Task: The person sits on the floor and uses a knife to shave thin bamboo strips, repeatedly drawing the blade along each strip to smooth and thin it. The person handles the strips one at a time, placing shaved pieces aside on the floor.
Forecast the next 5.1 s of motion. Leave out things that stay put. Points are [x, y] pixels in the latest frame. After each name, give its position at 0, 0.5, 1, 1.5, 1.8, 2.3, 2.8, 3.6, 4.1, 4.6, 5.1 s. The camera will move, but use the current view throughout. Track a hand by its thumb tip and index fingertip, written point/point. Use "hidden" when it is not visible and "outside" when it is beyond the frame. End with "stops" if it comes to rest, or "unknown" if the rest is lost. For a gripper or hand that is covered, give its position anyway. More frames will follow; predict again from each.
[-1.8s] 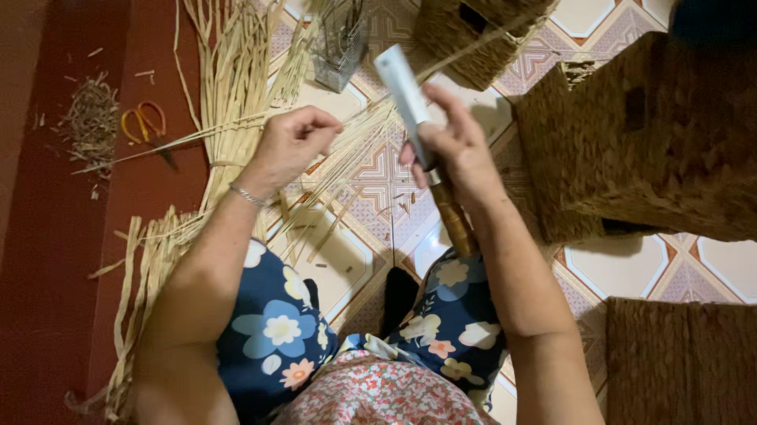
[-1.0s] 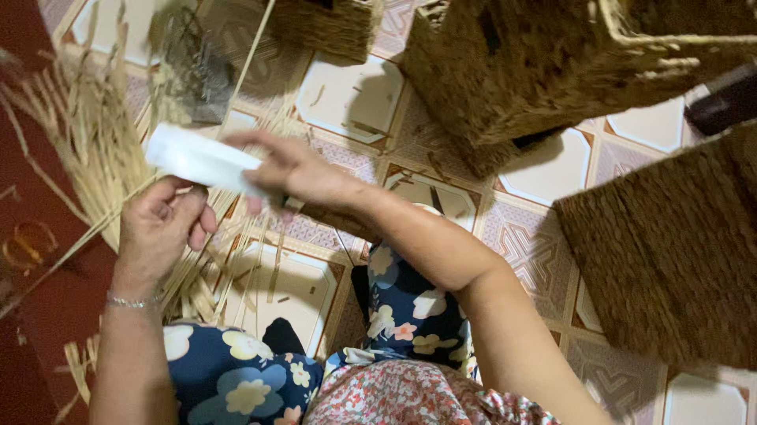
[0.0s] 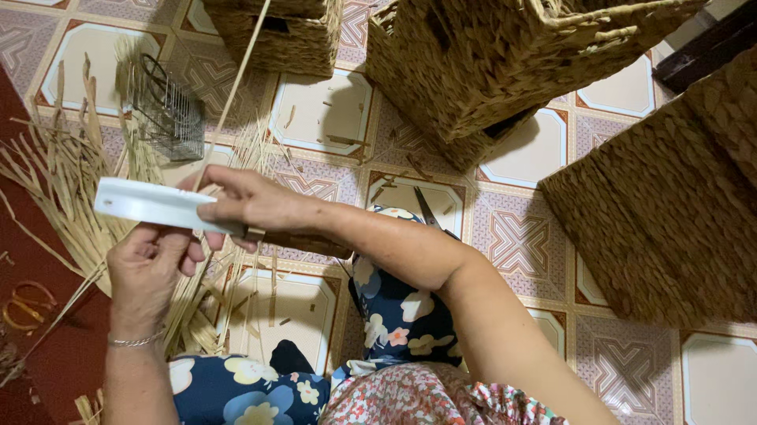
cleaver knife with wooden handle: [225, 220] [255, 164] [236, 201] [270, 142] [259, 186] [278, 149] [255, 193] [262, 182] [296, 113] [261, 188] [268, 155]
thin bamboo strip: [207, 156] [235, 148] [213, 154] [230, 138] [229, 144] [232, 163] [225, 165] [226, 168] [139, 191] [4, 252] [196, 132]
left hand: [187, 225]/[195, 218] [181, 226]/[193, 221] [197, 204]/[208, 205] [198, 186]/[194, 182] [219, 188]/[225, 178] [223, 203]/[224, 200] [218, 184]/[227, 175] [225, 191]/[227, 187] [161, 204]/[164, 214] [125, 176]/[123, 174] [174, 177]/[178, 180]
right hand: [200, 207]/[184, 187] [243, 145]/[239, 147] [215, 189]/[209, 187] [255, 115]/[247, 107] [233, 172]/[218, 156] [255, 123]/[259, 116] [229, 172]/[228, 166] [238, 157]/[240, 151] [274, 85]/[266, 61] [237, 170]/[217, 150] [242, 131]/[225, 103]

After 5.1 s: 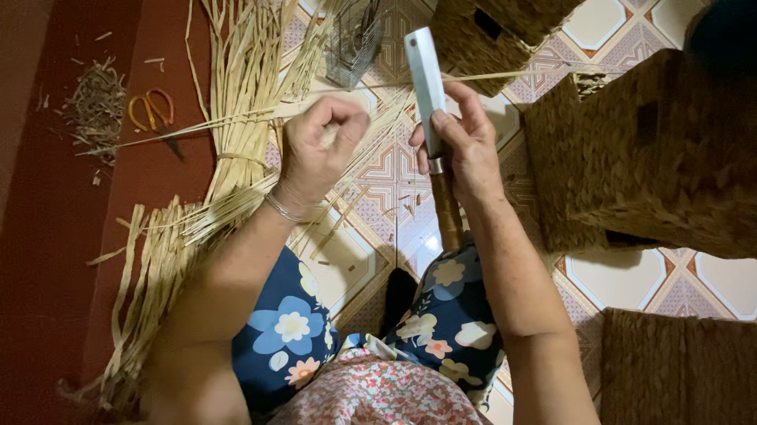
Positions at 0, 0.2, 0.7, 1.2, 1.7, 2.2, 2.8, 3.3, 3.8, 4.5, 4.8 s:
cleaver knife with wooden handle: [434, 142] [414, 156] [435, 146] [458, 138] [484, 125] [406, 161] [456, 122] [466, 116] [467, 117] [459, 116] [457, 116]
thin bamboo strip: [396, 86] [389, 103] [377, 121] [357, 125] [335, 125] [364, 126] hidden hidden [161, 139] hidden hidden
left hand: [363, 110]/[357, 112] [361, 105]/[356, 101] [359, 126]/[357, 128] [346, 130]/[345, 131] [334, 122]/[332, 125] [358, 134]/[358, 128] unknown
right hand: [434, 111]/[433, 81] [411, 127]/[405, 97] [433, 116]/[434, 103] [465, 107]/[467, 93] [489, 97]/[489, 77] [401, 133]/[399, 121] [460, 95]/[457, 85] [472, 92]/[472, 84] [473, 90]/[470, 86] [467, 86]/[466, 76] [468, 79]/[465, 67]

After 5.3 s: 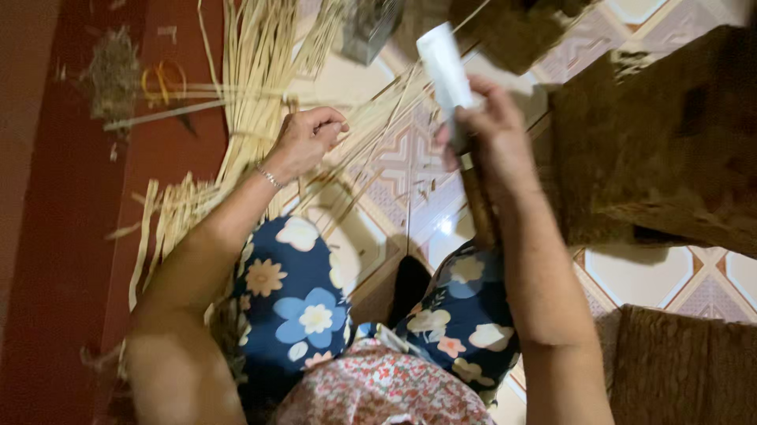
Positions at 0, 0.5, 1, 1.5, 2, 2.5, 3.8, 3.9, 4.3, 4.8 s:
cleaver knife with wooden handle: [461, 136] [447, 144] [518, 101] [418, 156] [426, 143] [414, 156] [416, 157] [417, 155] [437, 141] [472, 126]
thin bamboo strip: [402, 80] [499, 56] [525, 53] [519, 41] [546, 33] [525, 35] [506, 64] [521, 62] [538, 59] [528, 70]
left hand: [337, 128]/[342, 130] [372, 120]/[377, 115] [336, 121]/[339, 118] [361, 115]/[372, 112] [362, 114]/[371, 103] [376, 118]/[383, 114] [375, 118]/[384, 113] [377, 119]/[387, 111] [373, 123]/[370, 122] [351, 123]/[351, 123]
right hand: [462, 109]/[458, 78] [451, 112]/[442, 85] [537, 70]/[542, 34] [409, 133]/[397, 105] [424, 114]/[418, 95] [404, 126]/[404, 118] [409, 125]/[406, 109] [409, 123]/[405, 107] [439, 111]/[437, 102] [479, 89]/[476, 85]

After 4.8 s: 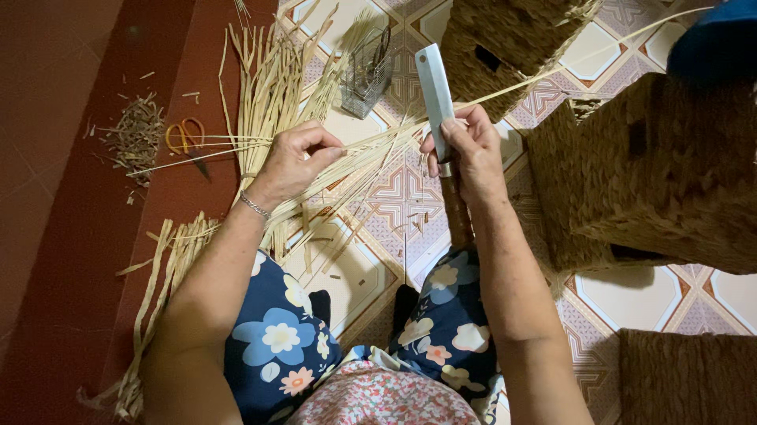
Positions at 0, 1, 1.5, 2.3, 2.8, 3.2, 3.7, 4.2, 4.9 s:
cleaver knife with wooden handle: [444, 148] [446, 148] [407, 160] [428, 150] [397, 168] [442, 147] [476, 139] [478, 137] [433, 152]
thin bamboo strip: [485, 99] [472, 107] [432, 116] [427, 115] [407, 125] [395, 129] [369, 137] [333, 108] [410, 119]
left hand: [340, 152]/[339, 153] [331, 148]/[332, 148] [349, 161]/[352, 154] [323, 154]/[324, 158] [356, 158]/[359, 160] [338, 155]/[341, 157] [304, 155]/[306, 154] [307, 133]/[306, 137] [352, 149]/[351, 150]
right hand: [446, 116]/[443, 114] [453, 118]/[452, 117] [408, 136]/[409, 134] [431, 120]/[431, 119] [392, 141]/[392, 142] [449, 117]/[450, 115] [482, 108]/[486, 108] [485, 112]/[486, 106] [432, 128]/[433, 115]

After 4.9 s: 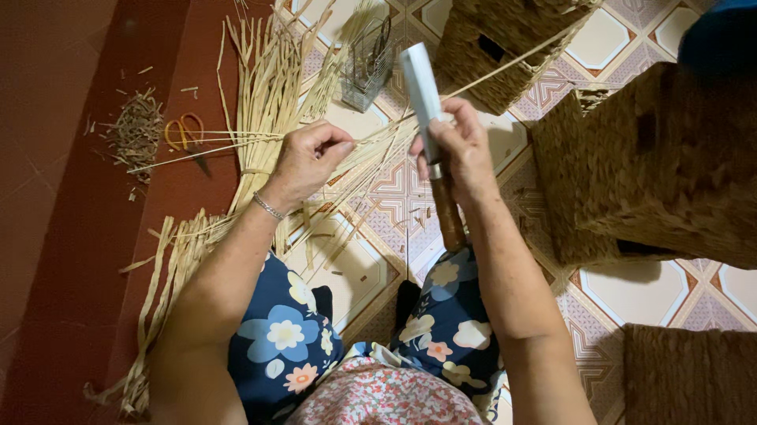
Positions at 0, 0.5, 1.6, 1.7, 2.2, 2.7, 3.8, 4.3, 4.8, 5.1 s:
cleaver knife with wooden handle: [432, 148] [421, 157] [426, 155] [442, 145] [404, 166] [440, 151] [411, 171] [458, 136] [415, 164] [445, 147]
thin bamboo strip: [408, 114] [398, 130] [390, 137] [385, 131] [392, 135] [373, 142] [362, 129] [415, 115] [442, 105] [462, 101]
left hand: [349, 146]/[349, 146] [351, 150]/[349, 152] [348, 153]/[345, 155] [342, 153]/[340, 154] [362, 156]/[362, 156] [345, 156]/[344, 156] [347, 144]/[349, 144] [341, 150]/[344, 148] [356, 152]/[357, 153] [341, 153]/[341, 152]
right hand: [430, 123]/[431, 110] [421, 128]/[422, 125] [429, 123]/[435, 121] [443, 117]/[447, 117] [404, 137]/[409, 133] [444, 119]/[448, 118] [402, 146]/[398, 125] [459, 109]/[460, 88] [409, 136]/[408, 128] [447, 119]/[448, 113]

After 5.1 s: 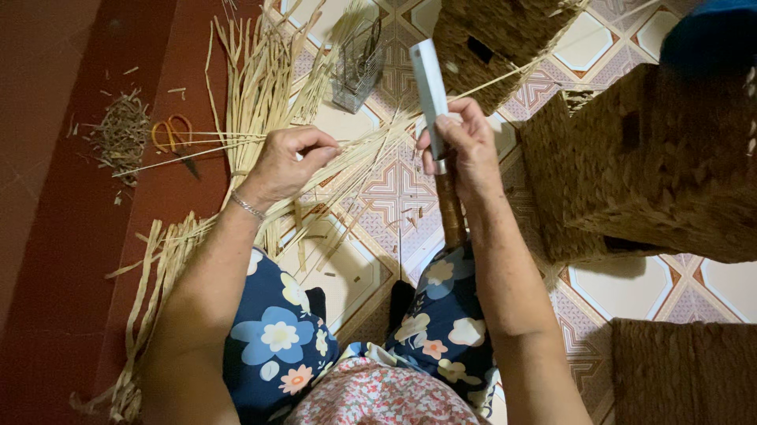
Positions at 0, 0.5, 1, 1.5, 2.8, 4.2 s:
cleaver knife with wooden handle: [439, 144] [401, 163] [401, 166] [418, 152] [391, 176] [411, 165]
thin bamboo strip: [455, 98] [449, 103] [443, 100] [441, 101] [440, 98] [293, 96]
left hand: [335, 151]/[335, 150] [352, 152]/[353, 150] [350, 153]/[354, 155] [347, 153]/[350, 155] [349, 155]/[357, 156] [336, 118]/[328, 110]
right hand: [440, 116]/[441, 110] [394, 142]/[390, 134] [393, 147]/[385, 124] [417, 127]/[418, 120] [381, 155]/[377, 134] [408, 137]/[397, 123]

